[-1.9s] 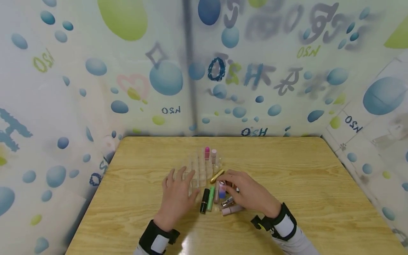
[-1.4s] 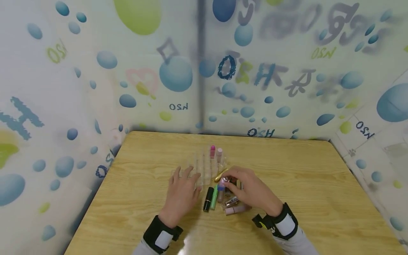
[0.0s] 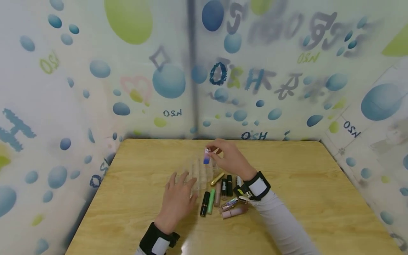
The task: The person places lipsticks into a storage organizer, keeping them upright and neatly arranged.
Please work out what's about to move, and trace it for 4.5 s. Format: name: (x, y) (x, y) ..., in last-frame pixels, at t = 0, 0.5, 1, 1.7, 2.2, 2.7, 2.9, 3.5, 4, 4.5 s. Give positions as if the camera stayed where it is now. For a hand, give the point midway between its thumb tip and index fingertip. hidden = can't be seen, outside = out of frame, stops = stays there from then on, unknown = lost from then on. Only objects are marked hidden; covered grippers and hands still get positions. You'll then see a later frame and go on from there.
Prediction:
pink and blue lipstick: (207, 156) (203, 150) (200, 149) (201, 152) (201, 154) stops
right hand: (203, 152) (199, 146) (196, 145) (197, 147) (196, 149) (195, 151) (196, 152) (199, 151) (210, 155) (225, 165)

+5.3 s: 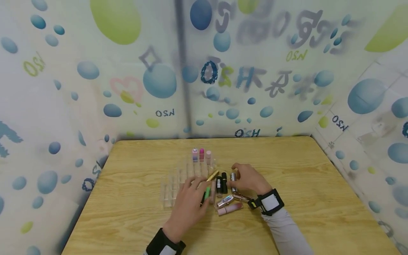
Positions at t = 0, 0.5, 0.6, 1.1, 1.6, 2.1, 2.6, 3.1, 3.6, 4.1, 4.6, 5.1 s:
silver lipstick: (233, 182) (234, 182) (235, 181) (233, 175) (227, 180) (221, 187) (219, 188) (220, 189) (218, 185) stops
right hand: (226, 177) (227, 178) (228, 177) (227, 170) (219, 175) (215, 185) (212, 189) (210, 192) (217, 187) (218, 184) (216, 182) (212, 181)

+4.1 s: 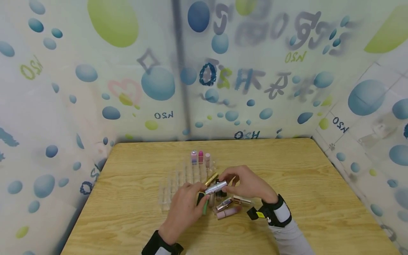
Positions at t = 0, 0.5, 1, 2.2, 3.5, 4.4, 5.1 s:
silver lipstick: (216, 187) (215, 187) (214, 186) (215, 184) (209, 172) (203, 163) (200, 156)
left hand: (205, 194) (206, 194) (207, 194) (190, 186) (186, 191) stops
right hand: (217, 186) (215, 185) (211, 183) (210, 183) (204, 170) (199, 159) (197, 152)

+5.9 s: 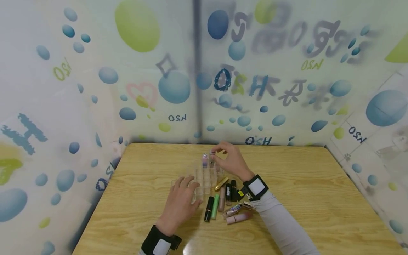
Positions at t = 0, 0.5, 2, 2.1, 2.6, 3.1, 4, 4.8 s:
right hand: (208, 155) (209, 154) (208, 160) (207, 161) (209, 161) (212, 158) (227, 175) (244, 198)

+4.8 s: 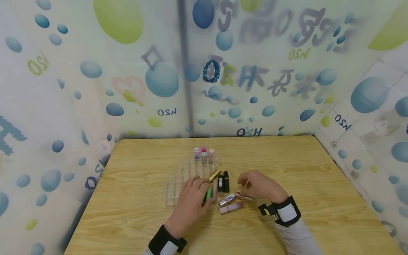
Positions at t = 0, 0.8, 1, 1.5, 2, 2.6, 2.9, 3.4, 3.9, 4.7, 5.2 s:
shiny rose-gold lipstick: (244, 197) (243, 195) (241, 192) (233, 196) (228, 195) (224, 192) (223, 191) (223, 189) stops
left hand: (210, 193) (215, 200) (215, 201) (217, 196) (218, 196) (216, 193) (215, 191) (215, 192) (214, 192) (216, 195) (208, 188)
right hand: (236, 190) (239, 197) (238, 194) (228, 197) (224, 197) (221, 195) (222, 193) (224, 189) (224, 187) (218, 184) (217, 184)

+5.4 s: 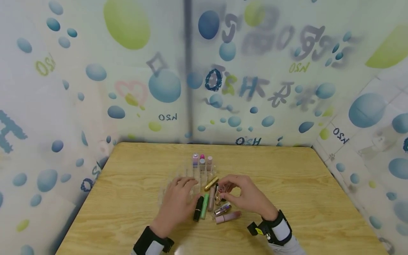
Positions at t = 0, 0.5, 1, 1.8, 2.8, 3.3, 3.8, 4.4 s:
shiny rose-gold lipstick: (220, 194) (220, 193) (217, 186) (213, 165) (211, 167) (211, 167) (210, 168) (210, 170)
right hand: (215, 192) (215, 190) (214, 182) (210, 162) (207, 162) (207, 162) (207, 164) (206, 167)

